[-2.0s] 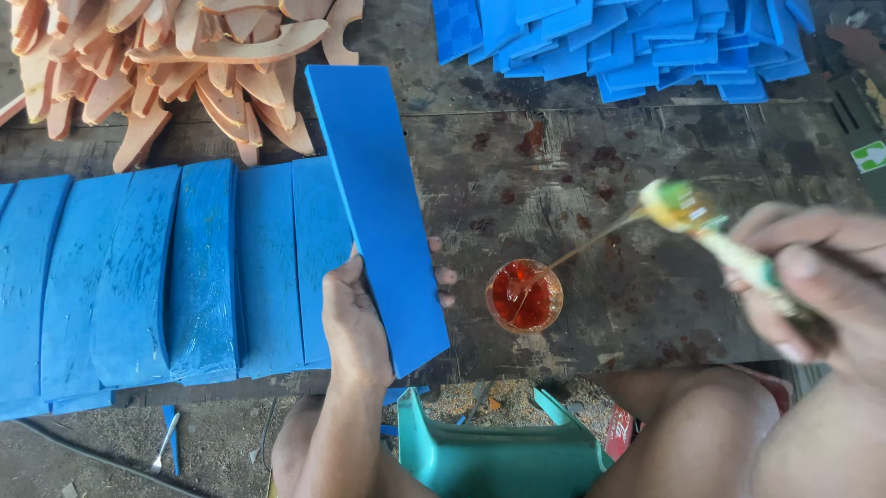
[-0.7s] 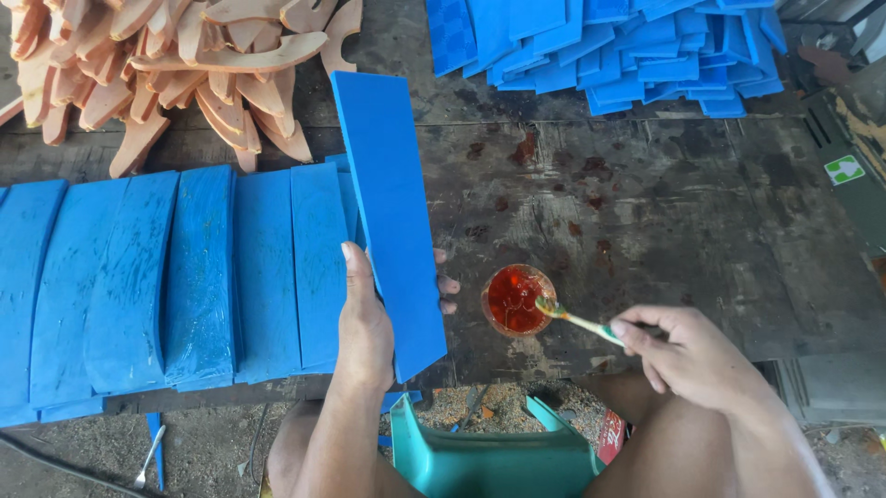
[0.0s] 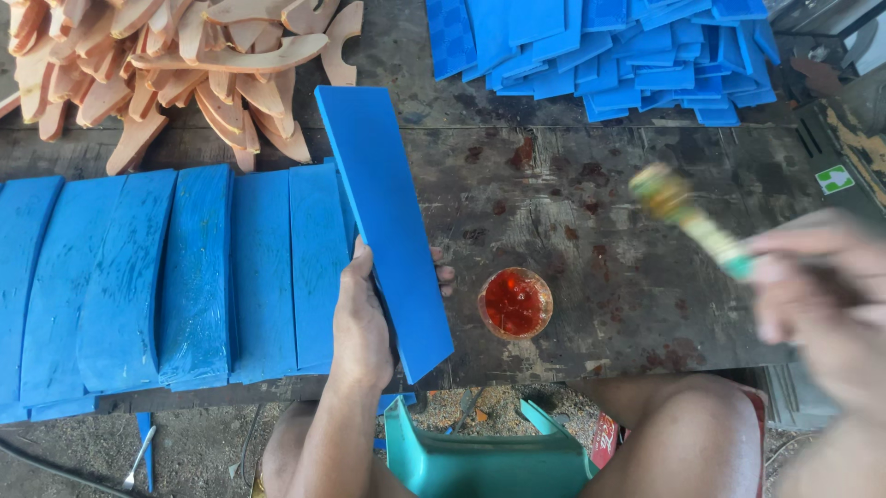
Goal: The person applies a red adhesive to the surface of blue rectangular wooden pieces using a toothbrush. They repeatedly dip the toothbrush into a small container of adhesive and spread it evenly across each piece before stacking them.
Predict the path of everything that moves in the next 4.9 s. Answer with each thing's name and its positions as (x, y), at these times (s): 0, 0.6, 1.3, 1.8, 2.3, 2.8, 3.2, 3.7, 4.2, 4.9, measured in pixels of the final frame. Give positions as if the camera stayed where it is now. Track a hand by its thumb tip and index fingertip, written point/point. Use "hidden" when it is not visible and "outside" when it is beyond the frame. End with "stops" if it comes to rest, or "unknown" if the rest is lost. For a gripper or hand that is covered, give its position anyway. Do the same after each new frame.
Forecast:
green and white toothbrush: (723, 249) (537, 277) (581, 236) (557, 311) (636, 253) (578, 287) (560, 325) (616, 280) (607, 266) (622, 250)
blue rectangular piece: (388, 228) (480, 267) (505, 283) (492, 279) (534, 297) (517, 340) (519, 341) (537, 343) (542, 340) (526, 324)
left hand: (362, 244)/(412, 232) (382, 267)/(480, 242) (411, 297)/(492, 256) (393, 298)/(481, 254) (476, 305)/(521, 268) (444, 308)/(513, 270) (455, 321)/(505, 266) (476, 328)/(523, 269) (496, 343)/(525, 271) (489, 345)/(521, 279)
right hand: (773, 263)/(751, 243) (553, 293)/(536, 270) (583, 268)/(573, 243) (580, 317)/(564, 298) (632, 272)/(637, 243) (592, 304)/(581, 281) (581, 331)/(565, 313) (623, 285)/(623, 263) (611, 283)/(615, 257) (617, 279)/(621, 251)

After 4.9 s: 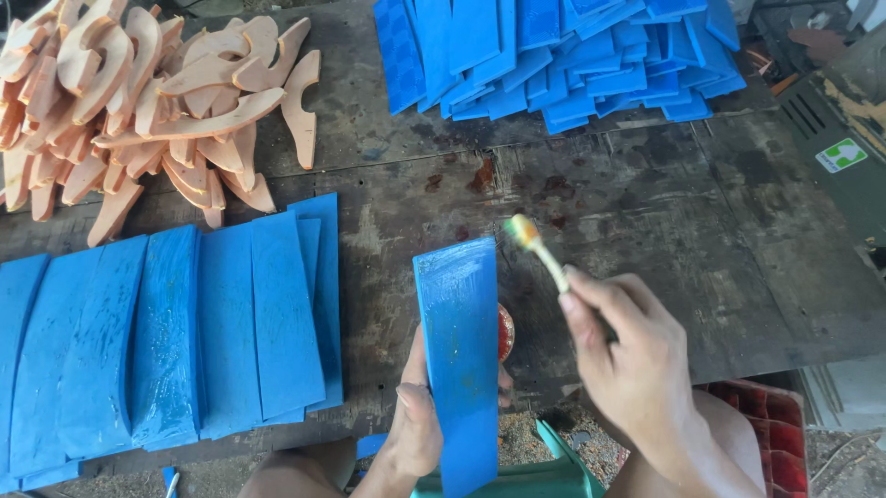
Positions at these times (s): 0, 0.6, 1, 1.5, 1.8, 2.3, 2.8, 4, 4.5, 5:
green and white toothbrush: (558, 274) (545, 317) (556, 294) (549, 286) (513, 380) (522, 359) (489, 366) (507, 328) (593, 243) (500, 341)
blue rectangular piece: (461, 362) (456, 377) (468, 382) (473, 386) (455, 377) (440, 367) (432, 363) (364, 314) (478, 391) (353, 336)
left hand: (403, 395)/(468, 311) (355, 375)/(460, 312) (376, 379)/(486, 330) (377, 382)/(489, 333) (354, 367)/(467, 311) (331, 346)/(457, 307) (323, 328)/(439, 300) (281, 320)/(336, 266) (450, 363)/(484, 357) (303, 327)/(347, 283)
right hand: (556, 305)/(558, 276) (563, 340)/(547, 316) (562, 316)/(557, 292) (562, 305)/(562, 283) (543, 388)/(523, 369) (538, 374)/(522, 359) (501, 389)/(490, 370) (485, 380)/(495, 381) (555, 297)/(561, 248) (535, 359)/(521, 347)

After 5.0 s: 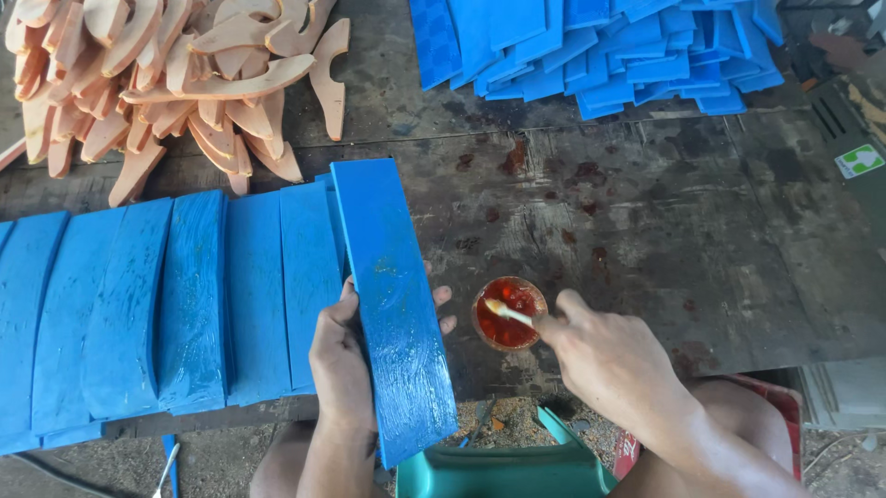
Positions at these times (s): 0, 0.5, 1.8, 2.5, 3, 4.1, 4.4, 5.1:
green and white toothbrush: (533, 322) (578, 328) (687, 291) (563, 246) (580, 253) (614, 249) (578, 276) (623, 254)
blue rectangular piece: (396, 307) (377, 310) (380, 314) (492, 354) (506, 355) (524, 355) (513, 342) (507, 353)
left hand: (349, 295)/(389, 254) (332, 305)/(374, 263) (307, 288)/(373, 261) (401, 326)/(486, 283) (427, 347)/(496, 290) (460, 367)/(509, 296) (445, 363)/(507, 296) (419, 353)/(506, 301)
right hand: (569, 341)/(554, 329) (620, 363)/(604, 341) (725, 311)/(667, 294) (577, 262)/(569, 237) (600, 279)/(588, 249) (626, 281)/(625, 247) (581, 304)/(575, 273) (643, 281)/(642, 250)

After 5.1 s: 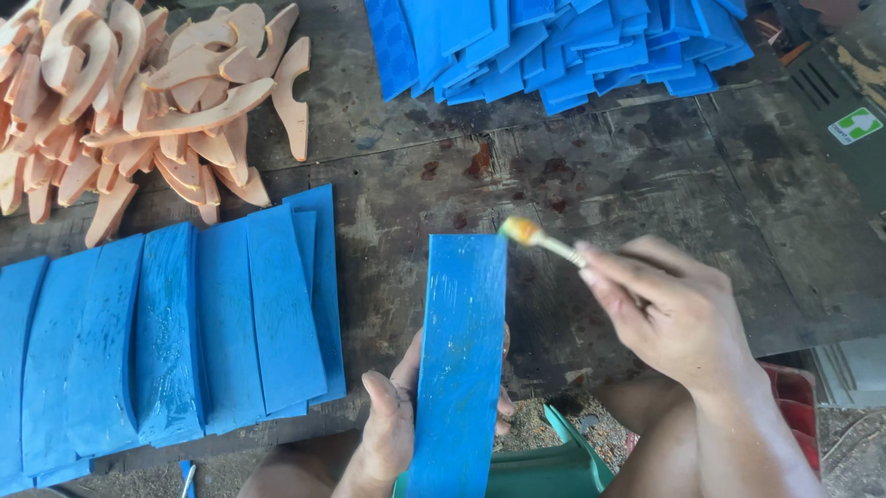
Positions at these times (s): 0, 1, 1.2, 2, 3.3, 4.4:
green and white toothbrush: (573, 257) (544, 294) (515, 366) (514, 377) (530, 321) (527, 287)
blue rectangular piece: (460, 368) (459, 366) (444, 364) (453, 359) (439, 351) (459, 361)
left hand: (362, 379)/(464, 313) (347, 377)/(446, 292) (329, 363)/(423, 287) (337, 356)/(437, 290) (330, 324)/(433, 284) (360, 326)/(474, 306)
right hand: (596, 283)/(591, 253) (567, 317)/(556, 292) (545, 376)/(521, 357) (541, 385)/(518, 368) (557, 340)/(540, 318) (543, 309)/(531, 275)

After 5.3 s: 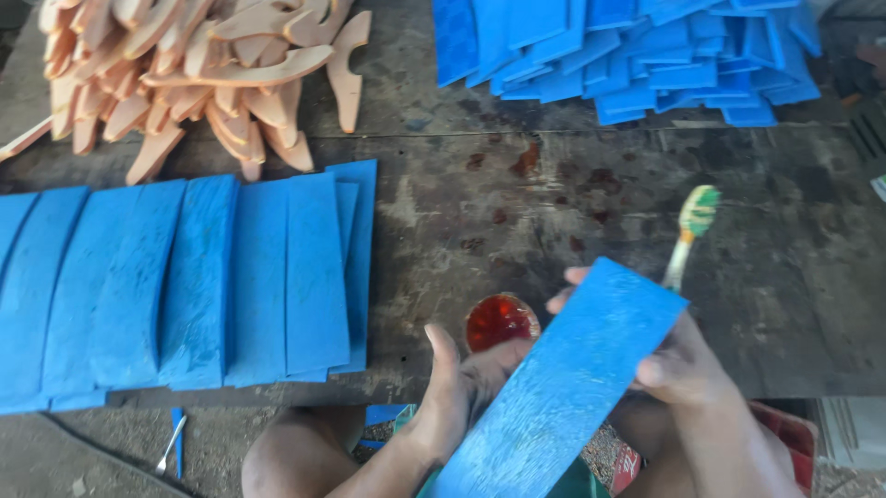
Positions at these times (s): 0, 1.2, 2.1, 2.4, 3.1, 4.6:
green and white toothbrush: (681, 256) (664, 264) (671, 258) (679, 241) (585, 287) (560, 363)
blue rectangular piece: (561, 390) (259, 264) (255, 276) stops
blue rectangular piece: (536, 19) (536, 19) (536, 19) outside (432, 119) (445, 314)
left hand: (422, 313)/(553, 340) (296, 278)/(219, 265) (410, 170)/(401, 161) outside/(493, 5) (393, 223)/(399, 187) (465, 321)/(449, 301)
right hand: (644, 364)/(587, 273) (612, 308)/(597, 248) (624, 287)/(603, 247) (628, 271)/(611, 242) (605, 311)/(607, 294) (578, 393)/(576, 373)

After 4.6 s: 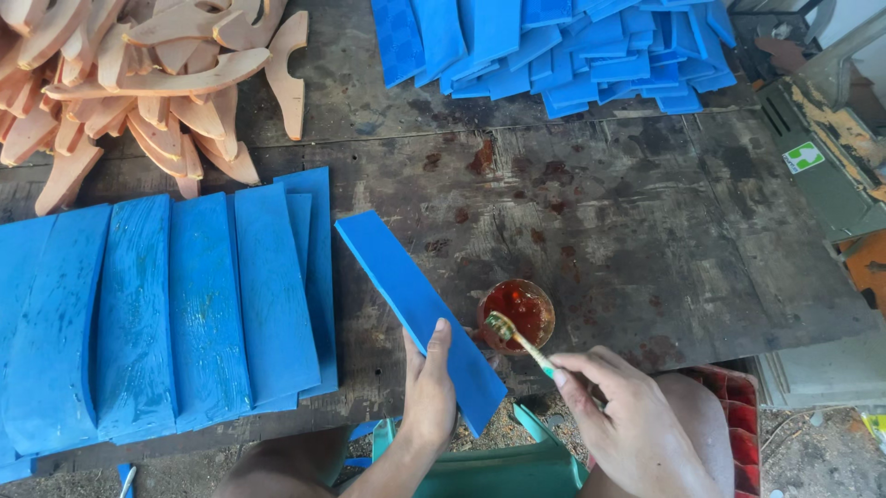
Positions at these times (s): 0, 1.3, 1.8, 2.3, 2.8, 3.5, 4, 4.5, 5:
green and white toothbrush: (537, 356) (514, 316) (548, 303) (572, 275) (556, 303) (598, 269) (609, 265) (579, 315) (583, 285)
blue rectangular piece: (421, 321) (455, 293) (484, 292) (490, 304) (503, 308) (507, 334) (524, 347) (514, 351) (516, 349)
left hand: (439, 325)/(419, 306) (384, 292)/(460, 271) (375, 317)/(468, 274) (384, 323)/(477, 281) (420, 329)/(486, 292) (425, 346)/(499, 294) (455, 345)/(512, 315) (476, 347)/(507, 319) (473, 348)/(502, 316)
right hand: (558, 383)/(553, 363) (532, 323)/(512, 305) (559, 317)/(543, 301) (580, 300)/(569, 277) (571, 321)/(561, 296) (611, 285)/(604, 262) (615, 287)/(611, 264) (599, 329)/(585, 306) (604, 307)/(599, 277)

